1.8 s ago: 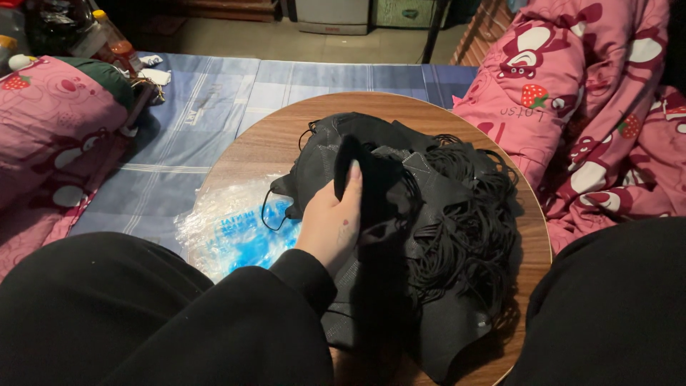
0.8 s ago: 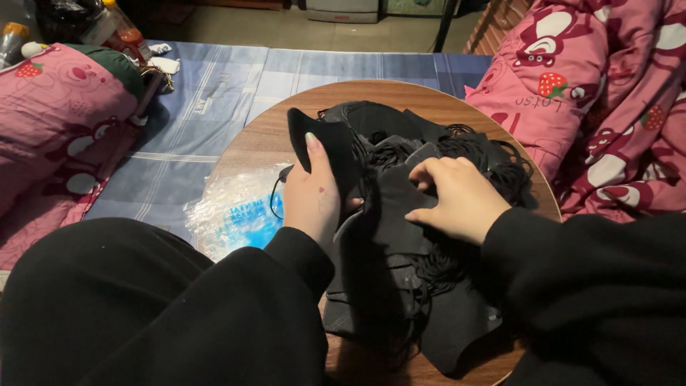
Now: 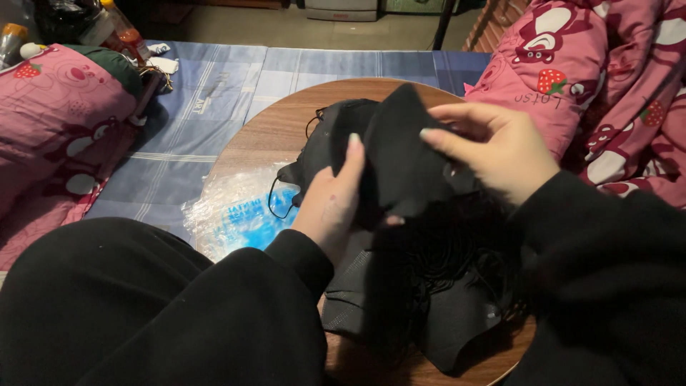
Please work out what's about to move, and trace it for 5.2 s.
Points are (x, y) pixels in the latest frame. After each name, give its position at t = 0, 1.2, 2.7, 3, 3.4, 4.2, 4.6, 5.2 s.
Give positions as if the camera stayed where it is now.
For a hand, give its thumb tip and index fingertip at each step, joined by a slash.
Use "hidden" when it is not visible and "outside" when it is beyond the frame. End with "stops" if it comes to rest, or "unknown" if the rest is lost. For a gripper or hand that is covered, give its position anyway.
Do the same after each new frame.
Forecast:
stack of black face masks: (354, 166) (399, 190) (334, 146) (336, 146) (335, 146) (370, 168) (391, 175) (398, 175)
black folded face mask: hidden hidden (399, 193) (398, 192) (395, 189) (413, 165) (409, 177) hidden
left hand: (354, 137)/(389, 166) (409, 194)/(407, 220) (336, 128)/(343, 152) (335, 129)/(342, 150) (341, 126)/(348, 156) (386, 145)/(410, 179) (404, 159)/(423, 191) (401, 179)/(403, 207)
right hand: (434, 139)/(431, 118) (398, 184)/(381, 157) (402, 223)/(409, 159) (400, 224)/(406, 160) (408, 208)/(416, 179) (428, 143)/(426, 128) (418, 154)/(415, 137) (410, 164)/(399, 115)

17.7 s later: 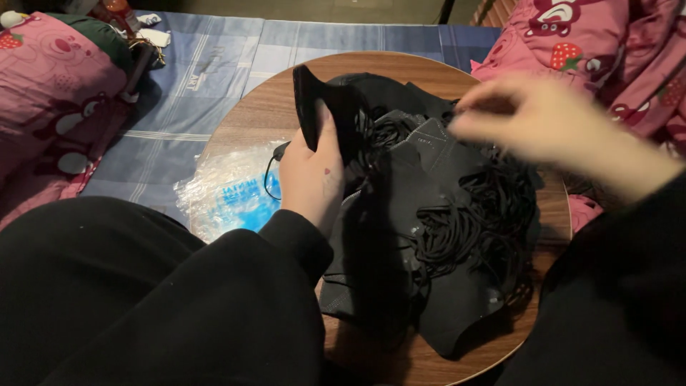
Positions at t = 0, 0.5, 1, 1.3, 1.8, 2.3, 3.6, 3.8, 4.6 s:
stack of black face masks: (330, 116) (325, 123) (327, 127) (291, 119) (369, 148) (392, 158) (397, 153) (398, 153) (313, 121)
black folded face mask: (413, 177) (413, 177) (405, 180) (426, 126) (412, 147) (409, 162) hidden hidden hidden
black folded face mask: hidden hidden hidden (399, 196) hidden hidden hidden hidden (397, 182)
left hand: (324, 109)/(342, 131) (330, 111)/(343, 137) (326, 115)/(349, 153) (278, 104)/(314, 129) (385, 127)/(407, 157) (402, 147)/(415, 181) (389, 186)/(390, 179) (391, 184)/(388, 178) (303, 94)/(319, 129)
right hand: (447, 149)/(455, 127) (404, 195)/(421, 164) (401, 200)/(418, 174) (445, 124)/(457, 118) (430, 137)/(425, 104) (421, 143)/(407, 119) (391, 164)/(390, 121) (392, 165)/(390, 121) (405, 196)/(415, 154)

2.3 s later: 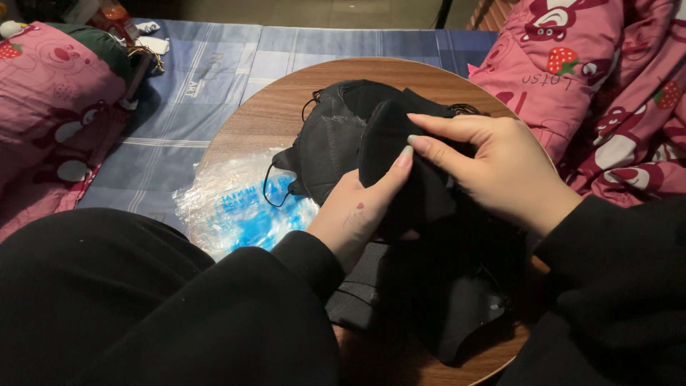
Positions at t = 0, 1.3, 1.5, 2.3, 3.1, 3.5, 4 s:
stack of black face masks: (394, 163) (400, 158) (400, 158) (314, 126) (378, 159) (395, 170) (396, 168)
black folded face mask: hidden hidden hidden (400, 187) (417, 165) (418, 173) hidden
left hand: (405, 154)/(418, 186) (391, 192)/(392, 184) (394, 190)/(391, 183) (304, 98)/(320, 133) (398, 138)/(431, 180) (409, 154)/(425, 189) (401, 164)/(412, 195)
right hand: (424, 148)/(410, 123) (394, 170)/(392, 125) (394, 171)/(393, 126) (407, 200)/(418, 157) (425, 138)/(417, 116) (421, 140)/(410, 121) (416, 143)/(408, 116)

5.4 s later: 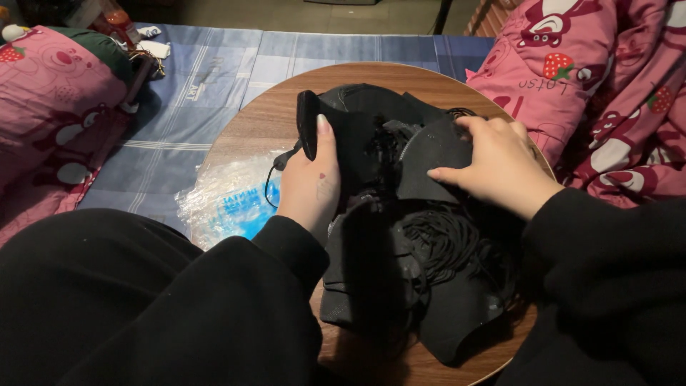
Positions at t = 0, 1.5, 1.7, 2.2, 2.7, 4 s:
stack of black face masks: (327, 134) (389, 167) (391, 168) (395, 174) (392, 171) (336, 135)
black folded face mask: (434, 159) (413, 172) (413, 174) hidden hidden hidden
left hand: (334, 110)/(337, 143) (401, 152)/(422, 184) (401, 157)/(418, 190) (404, 196)/(402, 209) (399, 188)/(392, 211) (340, 125)/(349, 160)
right hand: (435, 174)/(460, 124) (418, 148)/(405, 125) (418, 149)/(404, 128) (393, 177)/(374, 143) (404, 178)/(387, 118) (419, 188)/(444, 149)

